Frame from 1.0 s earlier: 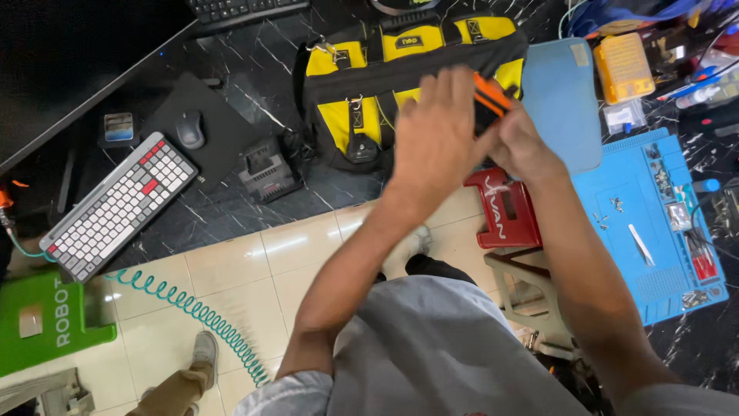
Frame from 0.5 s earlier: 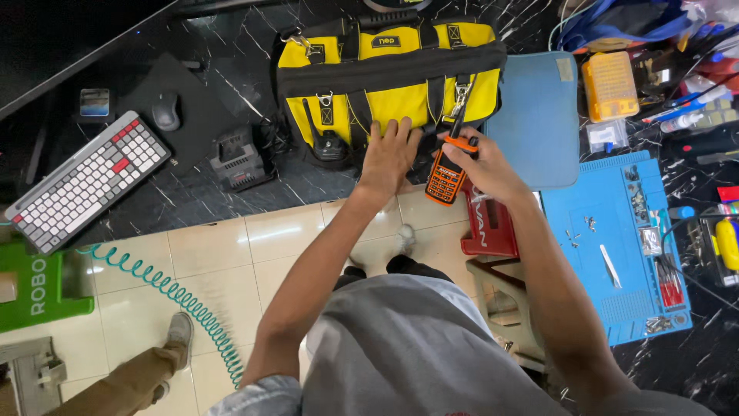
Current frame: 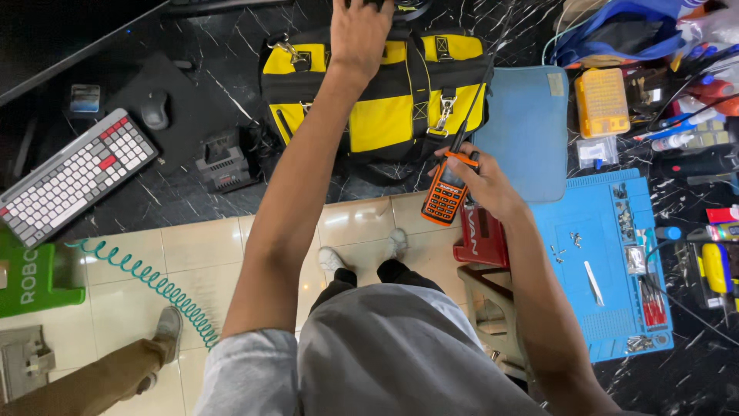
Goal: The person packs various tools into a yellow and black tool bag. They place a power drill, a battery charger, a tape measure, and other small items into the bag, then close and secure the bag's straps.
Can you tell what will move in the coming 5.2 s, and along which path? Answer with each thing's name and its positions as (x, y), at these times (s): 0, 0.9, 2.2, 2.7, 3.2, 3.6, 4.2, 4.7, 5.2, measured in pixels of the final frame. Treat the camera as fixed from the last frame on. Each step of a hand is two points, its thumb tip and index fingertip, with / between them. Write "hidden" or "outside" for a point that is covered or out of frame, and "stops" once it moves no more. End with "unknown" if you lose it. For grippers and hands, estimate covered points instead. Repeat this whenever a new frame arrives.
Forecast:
orange walkie-talkie: (449, 188) (425, 124) (400, 138) (388, 150) (394, 145) (392, 145) stops
left hand: (370, 41)/(391, 12) (390, 168)/(392, 153) (387, 159)/(391, 160) (386, 162)/(387, 168) (386, 176)/(392, 160) (386, 173)/(394, 167) (387, 168)/(390, 170) stops
right hand: (441, 162)/(428, 158) (411, 127)/(418, 101) (387, 152)/(383, 124) (383, 157)/(374, 141) (391, 161)/(376, 143) (392, 162)/(372, 127) (391, 168)/(391, 127) (393, 152)/(384, 133) (385, 154)/(387, 144)

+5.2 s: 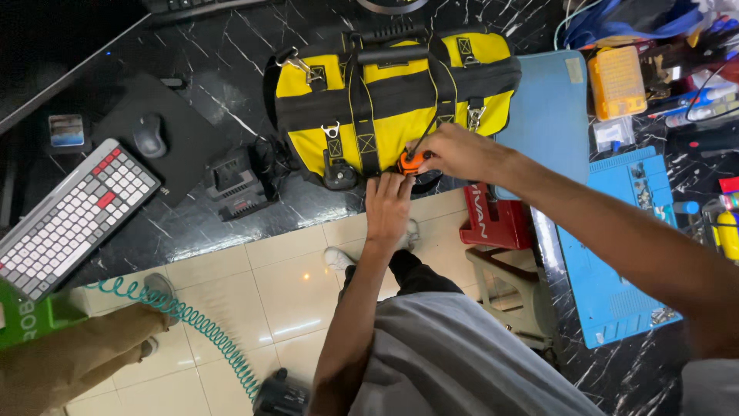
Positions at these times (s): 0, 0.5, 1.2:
left hand: (412, 181)/(411, 180) (400, 176)/(394, 175) (392, 174)/(395, 177)
right hand: (413, 170)/(412, 157) (415, 173)/(386, 155) (409, 176)/(395, 153)

